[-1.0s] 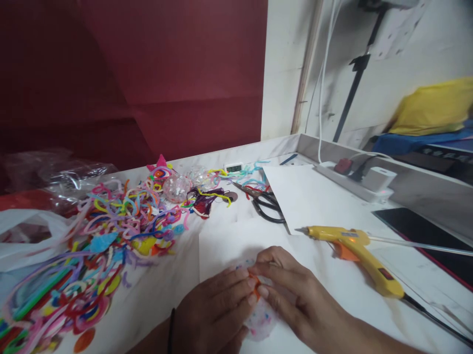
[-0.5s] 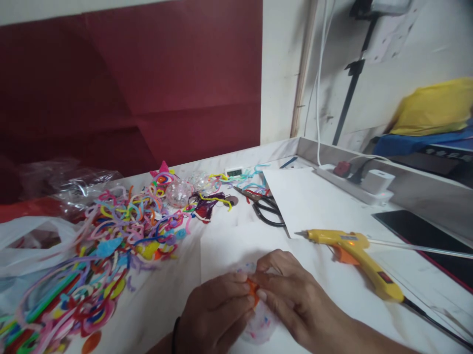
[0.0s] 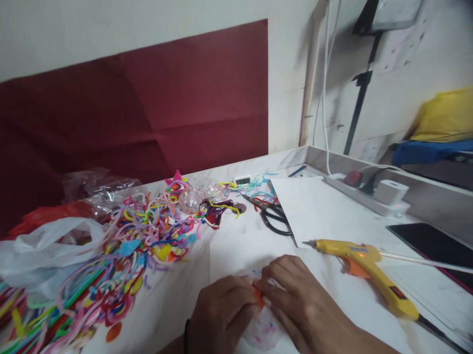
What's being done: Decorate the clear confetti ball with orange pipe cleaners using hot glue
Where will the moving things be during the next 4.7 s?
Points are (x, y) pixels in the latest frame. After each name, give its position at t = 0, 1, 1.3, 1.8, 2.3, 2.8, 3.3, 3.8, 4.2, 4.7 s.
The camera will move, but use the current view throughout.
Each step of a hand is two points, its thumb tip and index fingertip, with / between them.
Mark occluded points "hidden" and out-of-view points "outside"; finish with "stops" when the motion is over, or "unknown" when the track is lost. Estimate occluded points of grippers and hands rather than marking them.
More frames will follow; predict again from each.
left hand: (256, 300)/(263, 309) (256, 294)/(256, 298) (251, 293)/(252, 296) (252, 293)/(253, 292) (252, 292)/(254, 289) (254, 291)/(250, 288) (254, 290)/(250, 290) (254, 310)/(259, 301) (256, 318)/(260, 304) (251, 304)/(262, 306)
right hand: (269, 298)/(258, 300) (266, 297)/(256, 297) (261, 292)/(258, 298) (269, 301)/(259, 303) (267, 296)/(255, 291) (265, 295)/(256, 294) (269, 296)/(258, 298) (269, 297)/(256, 298) (268, 301)/(253, 294) (272, 300)/(260, 297)

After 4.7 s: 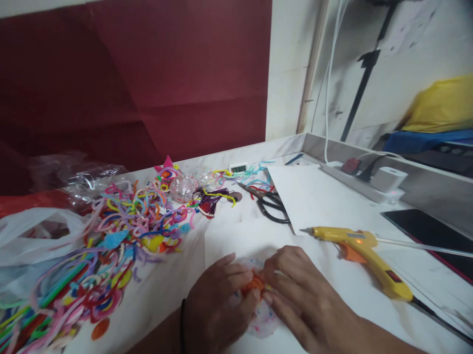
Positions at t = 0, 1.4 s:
left hand: (250, 297)/(261, 298) (251, 292)/(257, 289)
right hand: (273, 292)/(260, 289) (266, 285)/(255, 288)

